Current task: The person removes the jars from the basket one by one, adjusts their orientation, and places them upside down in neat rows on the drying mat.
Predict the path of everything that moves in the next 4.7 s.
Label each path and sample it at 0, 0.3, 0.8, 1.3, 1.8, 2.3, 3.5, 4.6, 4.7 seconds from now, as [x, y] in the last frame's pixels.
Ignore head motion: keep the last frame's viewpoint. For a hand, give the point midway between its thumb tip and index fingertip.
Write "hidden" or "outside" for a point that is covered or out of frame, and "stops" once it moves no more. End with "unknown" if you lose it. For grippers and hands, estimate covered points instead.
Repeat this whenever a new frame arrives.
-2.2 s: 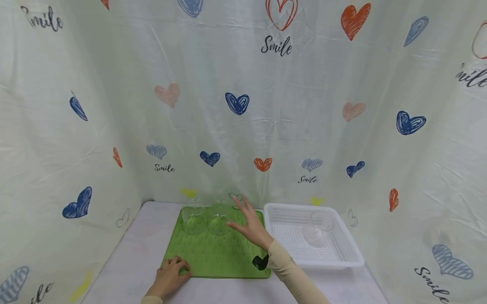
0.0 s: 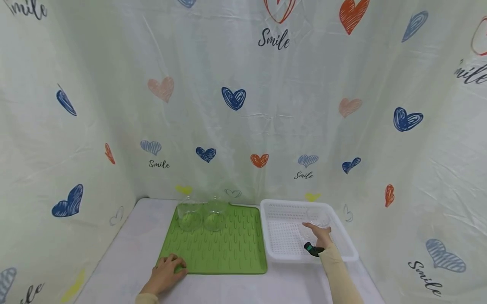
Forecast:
clear plastic jar: [314, 225] [314, 224] [315, 224] [317, 223] [313, 217] [304, 214] [259, 225] [251, 228] [251, 228]
left hand: [182, 275] [183, 275] [182, 275] [183, 275] [183, 275] [183, 275] [187, 262] [236, 230] [236, 229]
right hand: [318, 228] [317, 227] [319, 226] [320, 225] [314, 217] [303, 208] [256, 225] [246, 230] [246, 231]

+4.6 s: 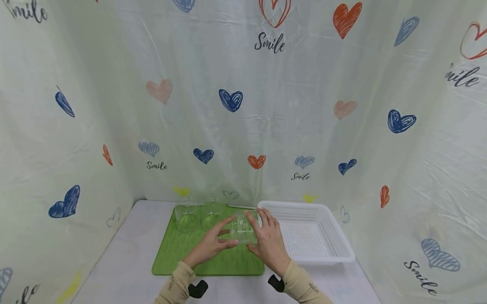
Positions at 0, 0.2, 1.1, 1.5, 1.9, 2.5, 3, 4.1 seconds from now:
clear plastic jar: [248, 228] [247, 228] [245, 227] [243, 224] [244, 225] [244, 227] [245, 228] [246, 212]
left hand: [233, 231] [233, 230] [228, 227] [224, 225] [225, 227] [223, 227] [190, 218] [176, 267]
right hand: [243, 231] [243, 232] [250, 217] [269, 204] [262, 213] [257, 217] [258, 219] [255, 199]

